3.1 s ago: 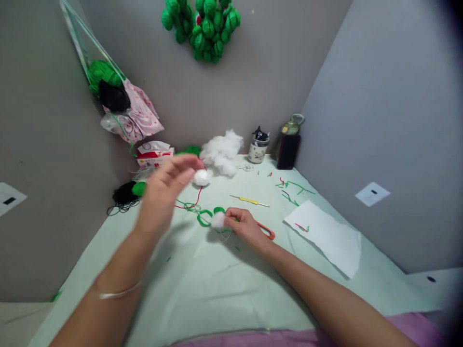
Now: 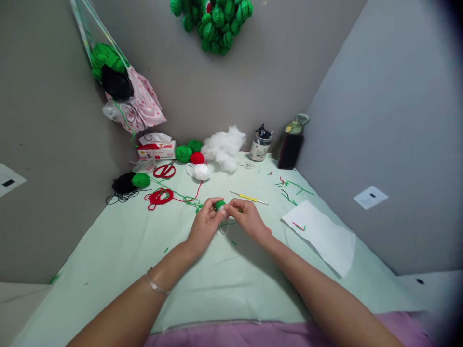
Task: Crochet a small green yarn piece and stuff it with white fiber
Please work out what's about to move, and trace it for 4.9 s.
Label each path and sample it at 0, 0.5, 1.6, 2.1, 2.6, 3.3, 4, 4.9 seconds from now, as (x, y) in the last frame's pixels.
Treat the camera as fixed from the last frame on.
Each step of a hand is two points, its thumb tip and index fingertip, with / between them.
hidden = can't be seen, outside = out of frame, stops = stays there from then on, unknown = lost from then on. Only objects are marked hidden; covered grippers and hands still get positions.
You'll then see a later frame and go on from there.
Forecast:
small green crochet piece with white stuffing: (220, 207) (217, 209) (214, 208) (223, 206) (217, 206) (215, 208) (204, 199) (213, 205)
yellow crochet hook: (248, 198) (248, 198) (248, 198) (248, 198) (248, 198) (248, 198) (245, 198) (236, 217)
left hand: (228, 208)/(224, 201) (223, 210)/(222, 206) (223, 209)/(220, 204) (224, 211)/(227, 194) (223, 208)/(223, 202) (222, 210)/(222, 204) (206, 195)/(205, 190) (217, 204)/(214, 198)
right hand: (224, 205)/(227, 216) (221, 217)/(220, 222) (219, 211)/(221, 222) (225, 201)/(232, 214) (220, 209)/(226, 219) (219, 218)/(224, 223) (246, 204)/(241, 201) (223, 211)/(219, 216)

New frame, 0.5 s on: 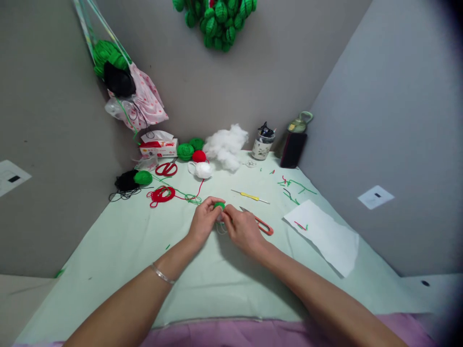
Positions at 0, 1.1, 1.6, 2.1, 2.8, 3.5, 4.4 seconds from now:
small green crochet piece with white stuffing: (219, 207) (217, 206) (225, 204) (219, 204) (217, 206) (206, 197) (215, 203)
yellow crochet hook: (250, 197) (250, 197) (250, 197) (250, 197) (250, 197) (248, 196) (238, 215)
left hand: (225, 208)/(225, 204) (225, 208)/(223, 202) (226, 209)/(229, 193) (225, 206)/(225, 200) (224, 208)/(224, 202) (209, 193)/(208, 188) (219, 202)/(217, 196)
right hand: (223, 215)/(222, 220) (221, 209)/(223, 220) (227, 200)/(234, 212) (223, 207)/(228, 217) (221, 216)/(226, 221) (248, 202)/(243, 200) (225, 209)/(222, 214)

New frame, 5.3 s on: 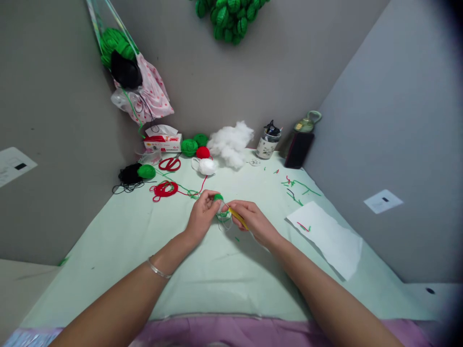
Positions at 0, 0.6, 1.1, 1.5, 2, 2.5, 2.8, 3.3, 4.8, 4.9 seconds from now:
yellow crochet hook: (239, 219) (237, 213) (249, 227) (248, 223) (246, 223) (244, 228) (230, 214) (236, 217) (244, 198) (244, 198)
right hand: (229, 204)/(223, 212) (224, 213)/(223, 217) (227, 211)/(217, 213) (229, 207)/(222, 210) (228, 207)/(219, 210) (226, 207)/(222, 213) (221, 213)/(224, 221) (228, 210)/(221, 214) (231, 202)/(232, 209) (228, 206)/(235, 219)

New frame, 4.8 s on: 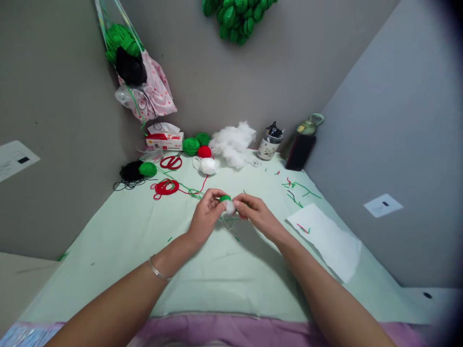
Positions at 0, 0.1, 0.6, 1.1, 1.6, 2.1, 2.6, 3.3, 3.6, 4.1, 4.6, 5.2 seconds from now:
right hand: (233, 202)/(234, 209) (229, 205)/(236, 219) (232, 208)/(241, 218) (227, 209)/(232, 216) (232, 206)/(231, 215) (229, 205)/(233, 213) (231, 210)/(232, 218) (232, 202)/(236, 212) (229, 216)/(230, 220) (229, 204)/(237, 210) (225, 213)/(227, 221) (229, 202)/(230, 209)

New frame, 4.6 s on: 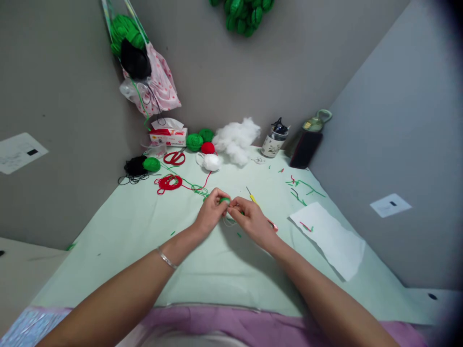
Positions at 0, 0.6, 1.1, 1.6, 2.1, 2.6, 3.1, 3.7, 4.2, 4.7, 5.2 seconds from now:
small green crochet piece with white stuffing: (225, 201) (224, 198) (228, 200) (227, 200) (231, 198) (226, 200) (226, 200) (229, 200) (226, 202) (239, 199) (228, 200)
right hand: (228, 209)/(229, 217) (232, 198)/(232, 206) (231, 201)/(240, 215) (231, 207)/(232, 217) (233, 200)/(237, 207) (227, 208)/(233, 213) (230, 200)/(234, 208) (233, 202)/(234, 208) (229, 211)/(233, 218) (237, 199)/(239, 197) (229, 201)/(233, 210)

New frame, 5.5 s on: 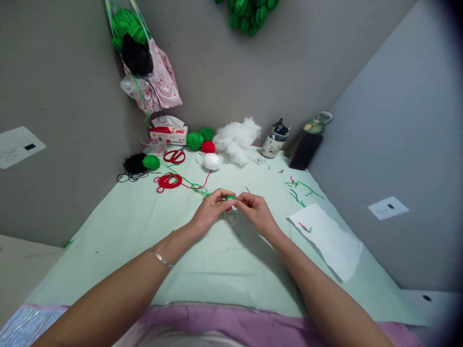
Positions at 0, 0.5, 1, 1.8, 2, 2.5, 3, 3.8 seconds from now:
small green crochet piece with white stuffing: (231, 200) (226, 201) (223, 195) (232, 196) (231, 197) (225, 197) (230, 197) (231, 200)
left hand: (235, 200)/(235, 196) (232, 195)/(231, 195) (228, 197)/(226, 192) (234, 197)/(235, 192) (235, 198)/(234, 193) (229, 193)/(228, 193) (233, 198)/(232, 194) (235, 200)/(227, 199)

